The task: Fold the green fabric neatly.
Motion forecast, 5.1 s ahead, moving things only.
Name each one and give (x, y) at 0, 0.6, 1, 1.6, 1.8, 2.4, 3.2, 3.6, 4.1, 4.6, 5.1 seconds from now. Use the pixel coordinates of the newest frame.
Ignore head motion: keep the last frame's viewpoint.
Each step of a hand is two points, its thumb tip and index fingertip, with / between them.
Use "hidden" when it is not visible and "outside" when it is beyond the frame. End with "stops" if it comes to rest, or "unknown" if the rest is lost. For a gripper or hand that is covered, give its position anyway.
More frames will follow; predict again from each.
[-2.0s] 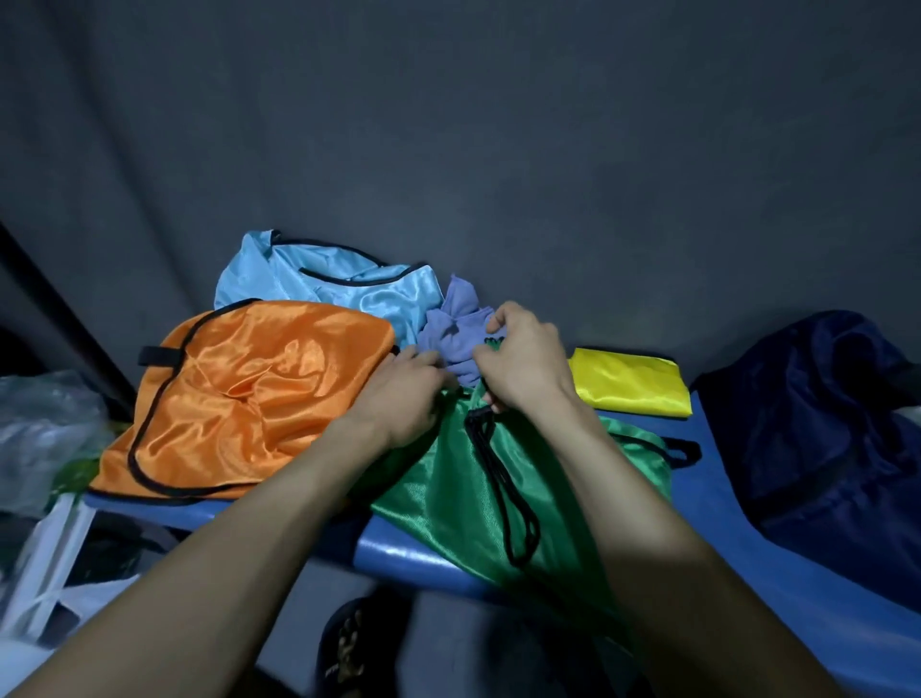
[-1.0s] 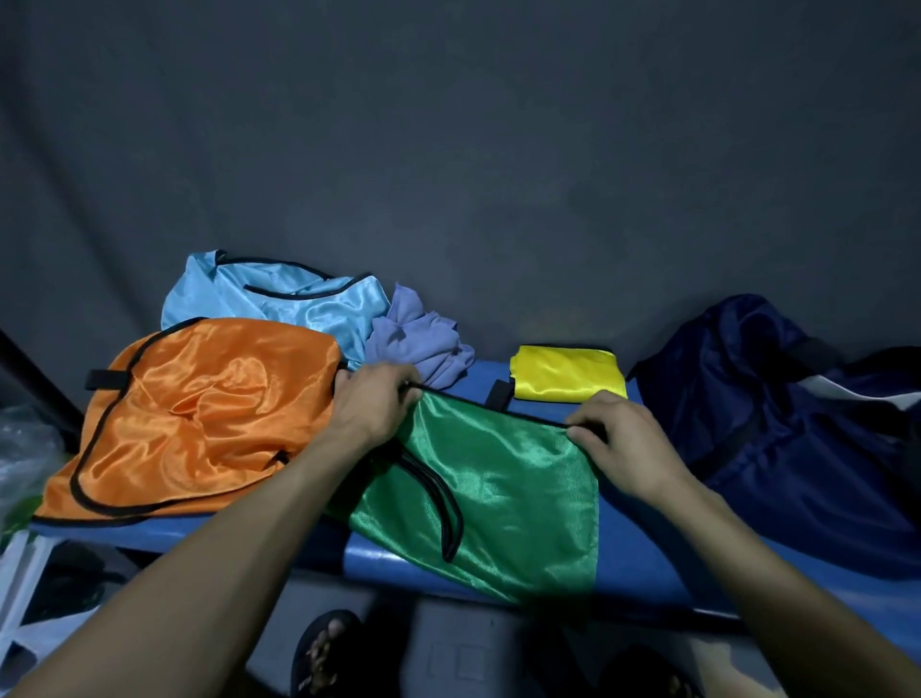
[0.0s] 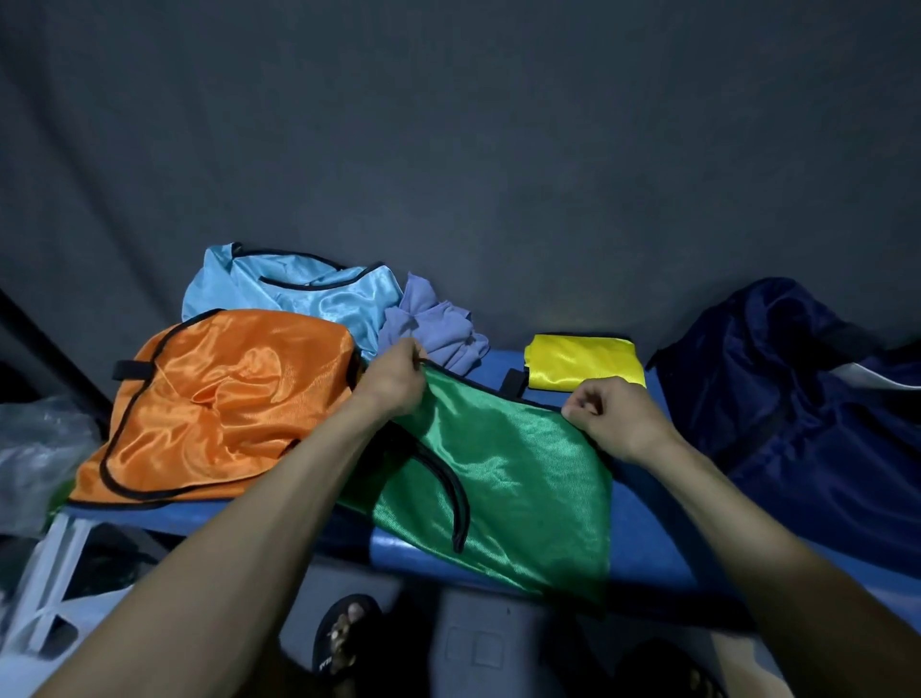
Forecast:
green satin vest with black trim: (492, 478) (487, 477) (486, 480) (482, 479) (481, 478) (483, 479) (506, 489) (516, 488) (507, 482) (510, 484) (558, 492)
left hand: (415, 369)/(421, 362) (524, 470)/(515, 430) (517, 479)/(515, 429) (522, 487)/(521, 442) (522, 488)/(521, 444) (529, 498)/(535, 437) (526, 499)/(518, 437) (429, 424)/(390, 432) (416, 431)/(387, 420) (572, 515)/(557, 436) (560, 499)/(552, 430)
right hand: (564, 407)/(569, 415) (594, 419)/(596, 428) (610, 416)/(596, 421) (600, 424)/(588, 423) (591, 426)/(586, 419) (620, 411)/(627, 434) (596, 424)/(626, 439) (619, 408)/(646, 436) (601, 444)/(646, 424) (607, 449)/(615, 468) (635, 454)/(630, 435)

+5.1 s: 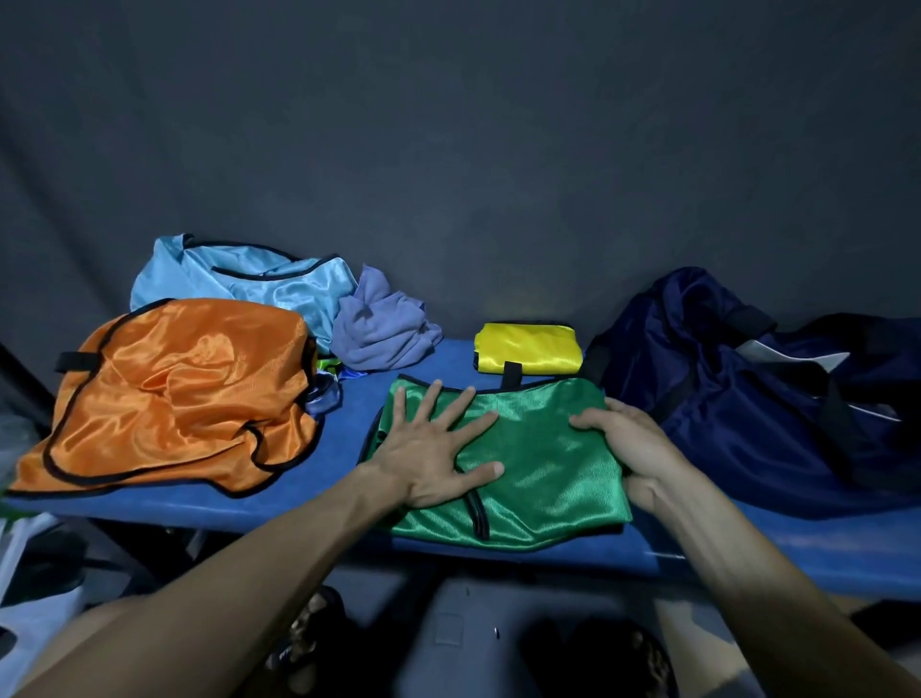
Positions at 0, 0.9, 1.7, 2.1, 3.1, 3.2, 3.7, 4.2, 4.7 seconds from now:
green satin vest with black trim: (501, 461) (422, 445) (431, 430) (495, 432) (466, 483) stops
left hand: (502, 466)/(497, 406) (401, 390)/(383, 367) (401, 528)/(402, 468) (426, 330)/(427, 339) (433, 507)/(429, 499) (433, 439)/(419, 445) (410, 385)/(416, 380) (407, 386)/(418, 361) (419, 389)/(427, 341)
right hand: (567, 422)/(565, 407) (412, 527)/(415, 472) (455, 474)/(433, 457) (553, 292)/(541, 305) (502, 473)/(506, 473) (504, 442)/(502, 434) (494, 419)/(495, 409) (487, 409)/(488, 398) (485, 390)/(489, 398)

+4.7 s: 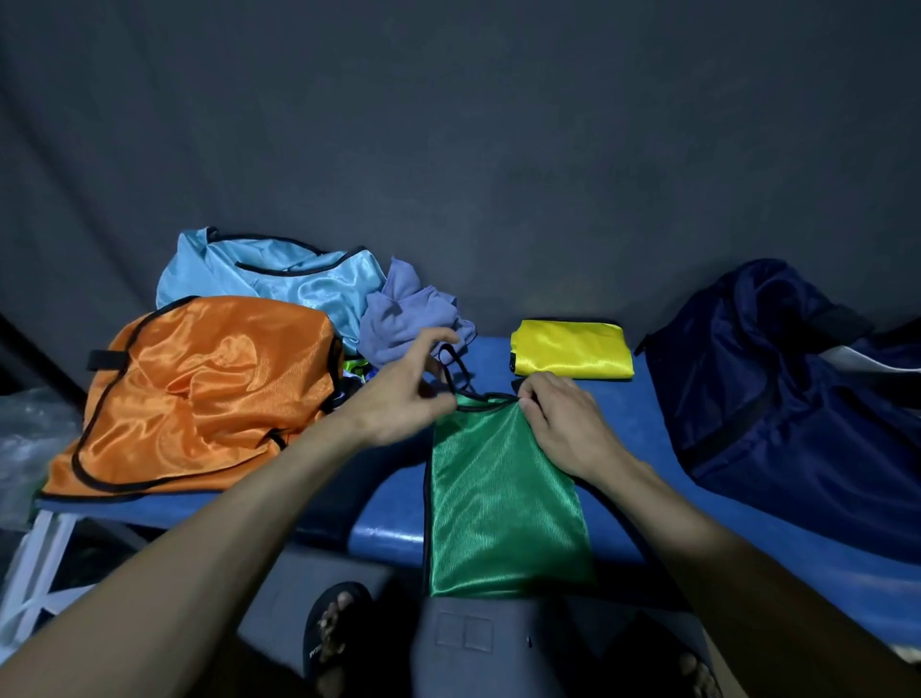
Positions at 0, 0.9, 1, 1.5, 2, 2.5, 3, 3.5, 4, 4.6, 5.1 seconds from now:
green satin vest with black trim: (507, 496) (491, 491) (492, 491) (488, 488) (490, 487) (492, 487) (509, 473) (502, 438) (493, 453) stops
left hand: (451, 398)/(460, 345) (438, 392)/(447, 394) (440, 391)/(443, 396) (436, 383)/(439, 393) (499, 484)/(505, 442) (464, 624)/(469, 523) (441, 487)/(461, 463) (461, 373)/(461, 380) (463, 423)/(424, 439) (447, 418)/(426, 454) (477, 439)/(448, 476)
right hand: (524, 398)/(528, 407) (523, 393)/(522, 406) (523, 393)/(521, 405) (524, 392)/(521, 409) (519, 400)/(538, 375) (536, 603)/(511, 500) (543, 457)/(549, 477) (550, 420)/(559, 411) (532, 536)/(552, 495) (541, 528)/(556, 506) (529, 524)/(546, 505)

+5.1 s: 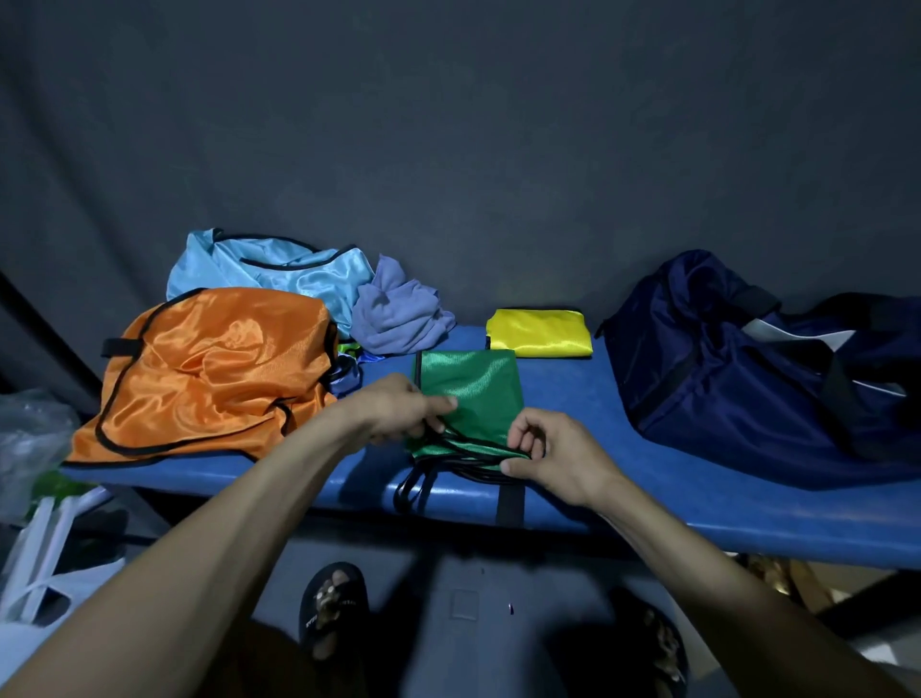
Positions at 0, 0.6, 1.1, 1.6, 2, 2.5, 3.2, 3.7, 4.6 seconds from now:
left hand: (456, 398)/(432, 429) (435, 433)/(401, 423) (496, 470)/(503, 451) (490, 468)/(498, 467) (496, 469)/(486, 476) (465, 455)/(486, 439) (412, 479)/(407, 472) (420, 465)/(421, 462) (443, 418)/(431, 433)
right hand: (501, 470)/(515, 452) (498, 466)/(508, 452) (524, 539)/(504, 486) (518, 465)/(520, 472) (503, 447)/(523, 447) (488, 447)/(501, 452) (465, 456)/(471, 435) (451, 468)/(464, 438) (522, 488)/(515, 471)

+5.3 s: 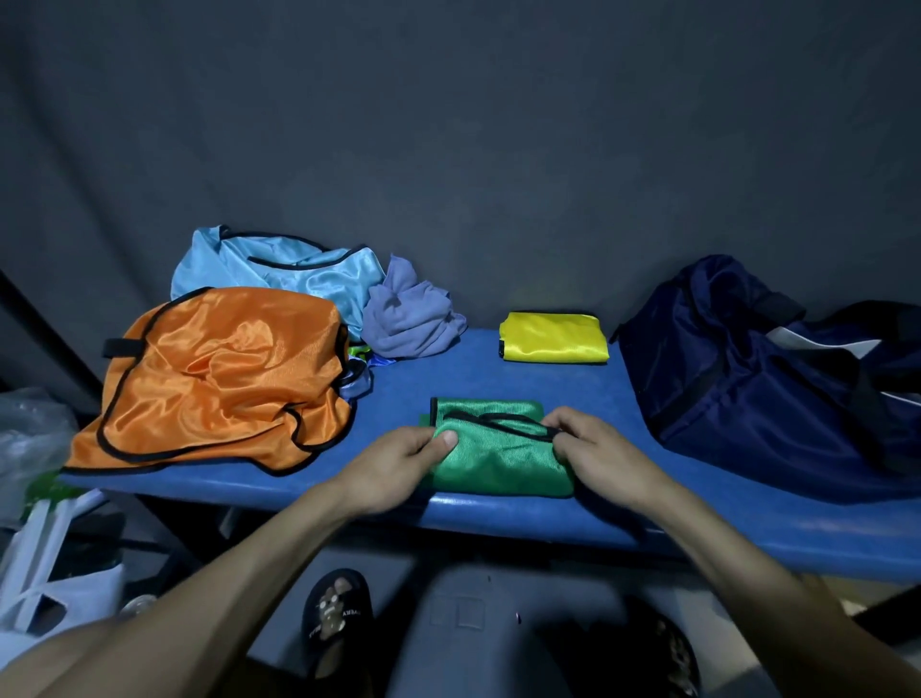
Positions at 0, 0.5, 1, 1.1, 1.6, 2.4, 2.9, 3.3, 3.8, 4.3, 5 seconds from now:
green satin vest with black trim: (498, 449) (484, 426) (476, 423) (475, 424) (478, 425) (474, 430) (479, 425) (477, 423) (471, 423) (476, 420) (480, 422)
left hand: (461, 433)/(418, 460) (440, 398)/(412, 432) (434, 405)/(397, 439) (433, 404)/(397, 439) (431, 404)/(399, 437) (435, 398)/(422, 388) (418, 391)/(421, 398) (421, 389)/(422, 402) (424, 374)/(410, 399) (461, 372)/(439, 395) (478, 412)/(472, 379)
right hand: (554, 442)/(542, 445) (529, 394)/(517, 400) (508, 377)/(507, 371) (505, 378)/(511, 372) (515, 394)/(519, 383) (516, 386)/(516, 383) (510, 385)/(508, 386) (512, 386)/(505, 379) (513, 375)/(499, 384) (501, 361)/(519, 389) (499, 362)/(519, 382)

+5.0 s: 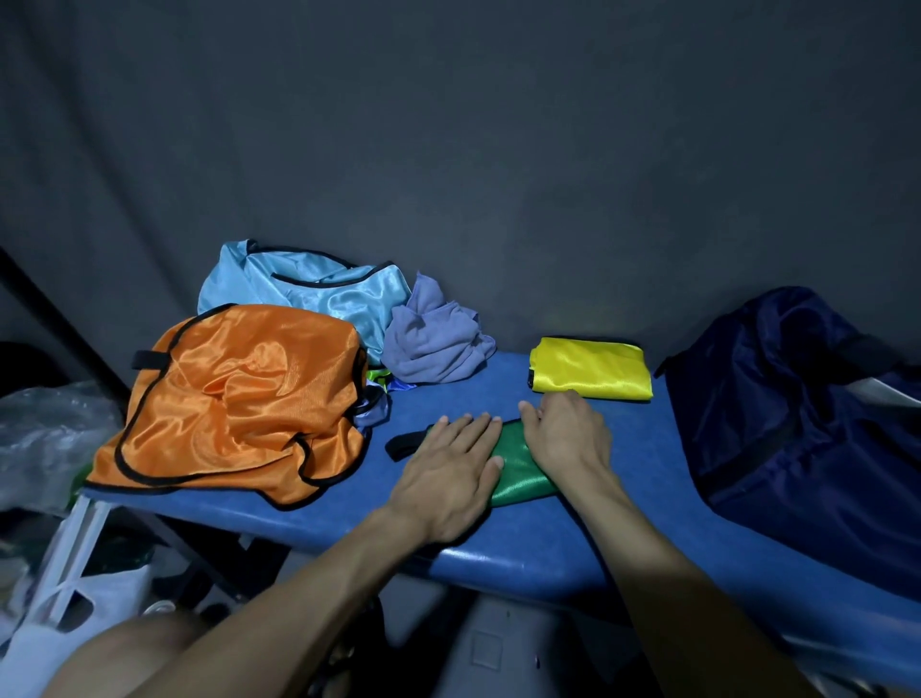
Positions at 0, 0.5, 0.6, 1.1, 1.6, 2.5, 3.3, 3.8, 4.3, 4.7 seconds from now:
green satin vest with black trim: (501, 463) (505, 460) (504, 459) (484, 463) (488, 456) (487, 455) (483, 464) (481, 464) (496, 463) (508, 462)
left hand: (497, 458)/(495, 414) (498, 456)/(498, 414) (483, 433)/(488, 401) (442, 434)/(433, 432) (452, 430)/(446, 438) (454, 451)/(463, 436) (424, 458)/(432, 468) (444, 428)/(424, 442) (447, 429)/(441, 434) (460, 459)/(461, 439)
right hand: (526, 397)/(547, 419) (517, 407)/(545, 429) (520, 407)/(542, 425) (449, 434)/(442, 408) (464, 414)/(463, 412) (470, 404)/(468, 404) (451, 418)/(446, 419) (476, 415)/(470, 397) (507, 413)/(537, 426) (505, 404)/(517, 390)

